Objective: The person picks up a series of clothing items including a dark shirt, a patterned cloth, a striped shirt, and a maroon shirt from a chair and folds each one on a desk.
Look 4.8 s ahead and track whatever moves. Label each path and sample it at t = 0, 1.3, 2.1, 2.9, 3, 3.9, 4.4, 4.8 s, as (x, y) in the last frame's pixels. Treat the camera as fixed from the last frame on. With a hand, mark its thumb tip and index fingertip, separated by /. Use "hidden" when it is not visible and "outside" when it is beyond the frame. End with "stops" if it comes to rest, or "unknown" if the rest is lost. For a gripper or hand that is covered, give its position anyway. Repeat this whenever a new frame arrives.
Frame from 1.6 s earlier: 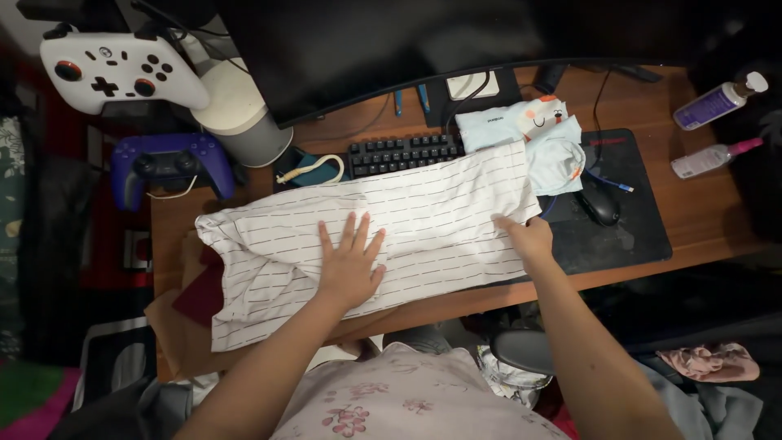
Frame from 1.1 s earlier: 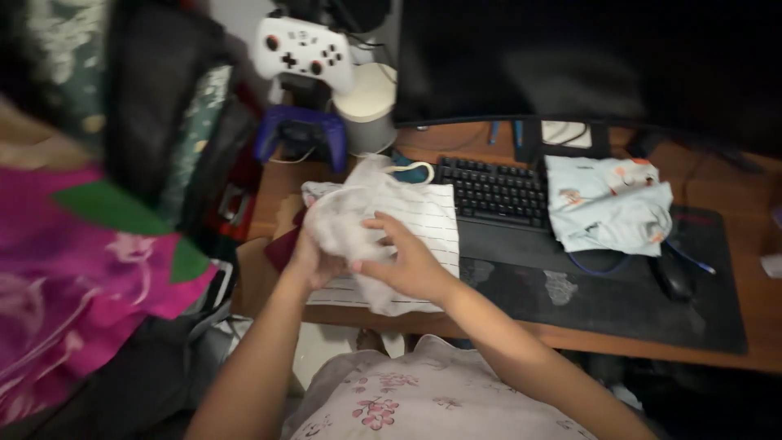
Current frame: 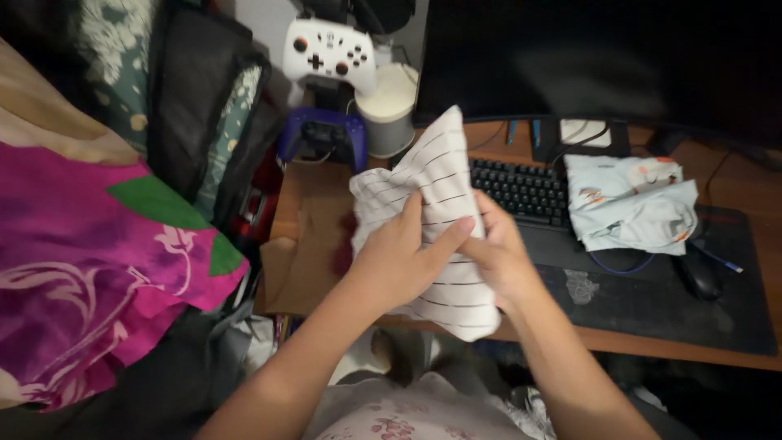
white striped shirt with maroon collar: (430, 220) outside outside outside outside outside stops

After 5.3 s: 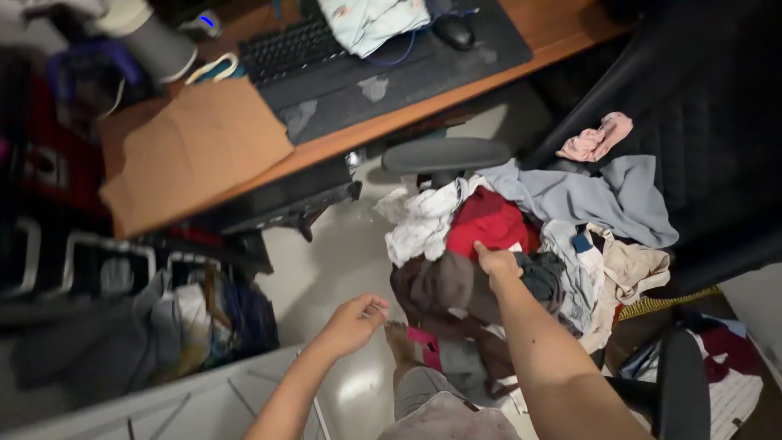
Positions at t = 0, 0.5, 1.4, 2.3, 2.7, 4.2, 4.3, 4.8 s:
maroon shirt: (486, 200) (480, 197) (510, 198) (512, 178) (493, 186) (458, 100) (460, 93) (391, 90)
bright red garment: (486, 229) (499, 235) (630, 239) (593, 228) (580, 224) (487, 276) stops
left hand: (384, 314)/(385, 309) (420, 248)/(422, 250) (460, 125)/(475, 122) (520, 1)/(543, 9) (532, 141)/(563, 86) outside outside (363, 54)/outside
right hand: (477, 242)/(500, 256) (524, 227)/(524, 233) (768, 255)/(757, 257) (594, 262)/(603, 246) (639, 132)/(622, 123) (487, 107)/(526, 124) (487, 23)/(490, 43) outside

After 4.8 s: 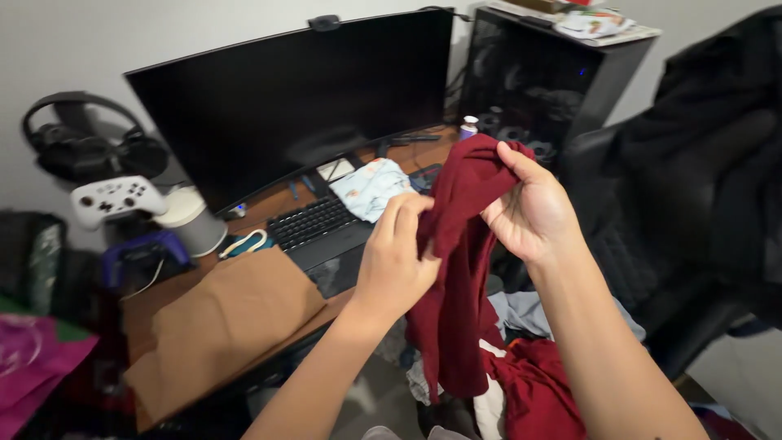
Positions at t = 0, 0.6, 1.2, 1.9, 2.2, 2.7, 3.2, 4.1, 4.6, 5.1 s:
maroon shirt: (455, 263) (402, 332) (421, 362) (433, 368) (426, 346) (420, 325) (480, 266) (431, 306) (415, 282) (388, 236)
left hand: (442, 246)/(429, 194) (399, 242)/(409, 254) (431, 292)/(425, 275) (431, 276)/(442, 278) (404, 270)/(411, 274) (287, 270)/(288, 266) (344, 241)/(335, 211) (407, 229)/(422, 221) (471, 217)/(483, 204) (324, 365)/(287, 369)
right hand: (508, 145)/(486, 146) (443, 255)/(434, 259) (447, 265)/(434, 267) (439, 273)/(446, 284) (473, 258)/(471, 260) (527, 257)/(546, 250) (658, 173)/(642, 170) (487, 300)/(465, 284) (382, 261)/(375, 256) (392, 268)/(385, 263)

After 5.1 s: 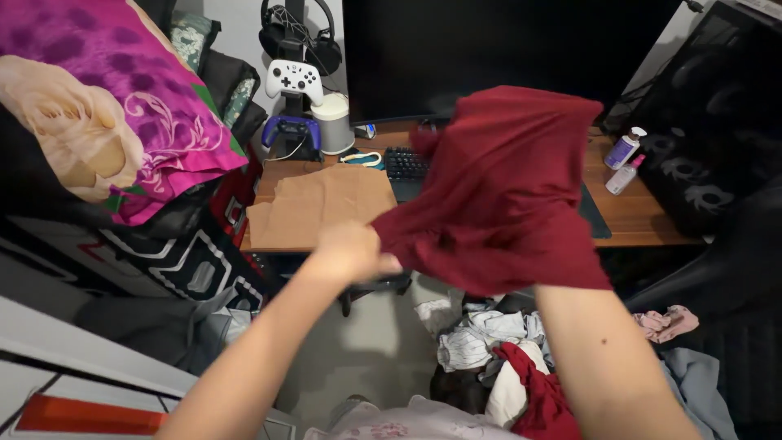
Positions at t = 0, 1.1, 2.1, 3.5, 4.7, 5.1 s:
maroon shirt: (501, 196) (439, 249) (485, 261) (462, 266) (534, 323) (502, 331)
left hand: (396, 269)/(368, 258) (390, 212)/(407, 214) (479, 228)/(496, 236) (437, 186)/(439, 189) (529, 274)/(535, 280) (505, 300)/(510, 306)
right hand: (488, 232)/(483, 226) (501, 204)/(496, 200) (465, 246)/(461, 241) (591, 225)/(588, 224) (592, 289)/(589, 289) (526, 319)/(523, 320)

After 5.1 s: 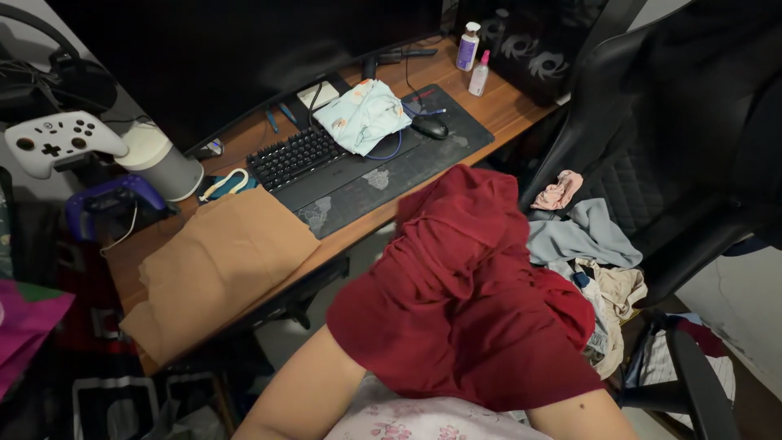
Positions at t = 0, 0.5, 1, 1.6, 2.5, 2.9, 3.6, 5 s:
maroon shirt: (458, 293) (449, 305) (461, 299) (450, 283) (414, 222) (418, 216) (478, 152) (427, 280)
left hand: (451, 271)/(455, 270) (424, 279)/(428, 276) (371, 259)/(376, 257) (384, 283)/(386, 278) (216, 190)/(210, 172) (140, 154)/(123, 119) (423, 206)/(423, 197) (270, 216)/(287, 205)
right hand: (467, 267)/(465, 268) (485, 231)/(483, 232) (511, 212)/(509, 212) (493, 235)/(492, 237) (658, 131)/(657, 140) (698, 74)/(706, 67) outside (503, 119)/(486, 129)

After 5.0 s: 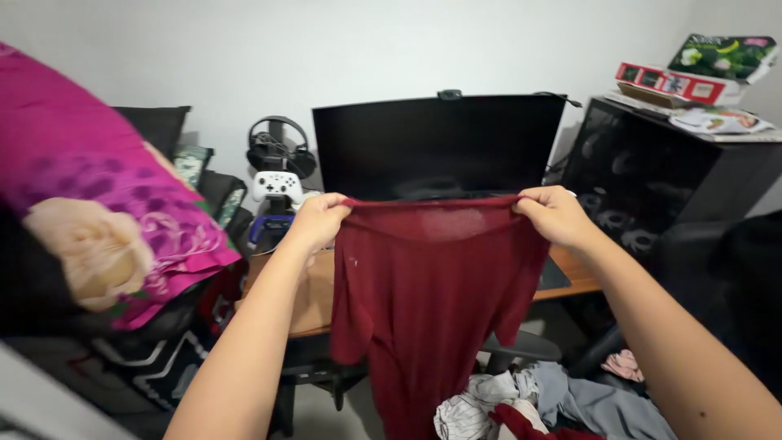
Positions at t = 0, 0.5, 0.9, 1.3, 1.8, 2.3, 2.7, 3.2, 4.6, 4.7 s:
maroon shirt: (428, 299) (432, 345) (432, 359) (428, 341) (393, 372) (377, 332) (361, 319) (389, 286) (369, 322) (374, 327)
left hand: (348, 212)/(359, 211) (327, 270)/(354, 264) (336, 294)/(329, 263) (299, 269)/(304, 252) (276, 247)/(283, 236) (389, 163)/(397, 146) (385, 183)/(366, 181) (371, 284)/(373, 270) (329, 246)/(364, 257) (341, 252)/(363, 259)
right hand: (517, 208)/(506, 213) (540, 234)/(528, 233) (549, 228)/(544, 228) (525, 231)/(523, 223) (564, 214)/(563, 204) (405, 147)/(403, 147) (387, 235)/(384, 212) (411, 171)/(403, 178) (431, 227)/(379, 268) (400, 245)/(385, 266)

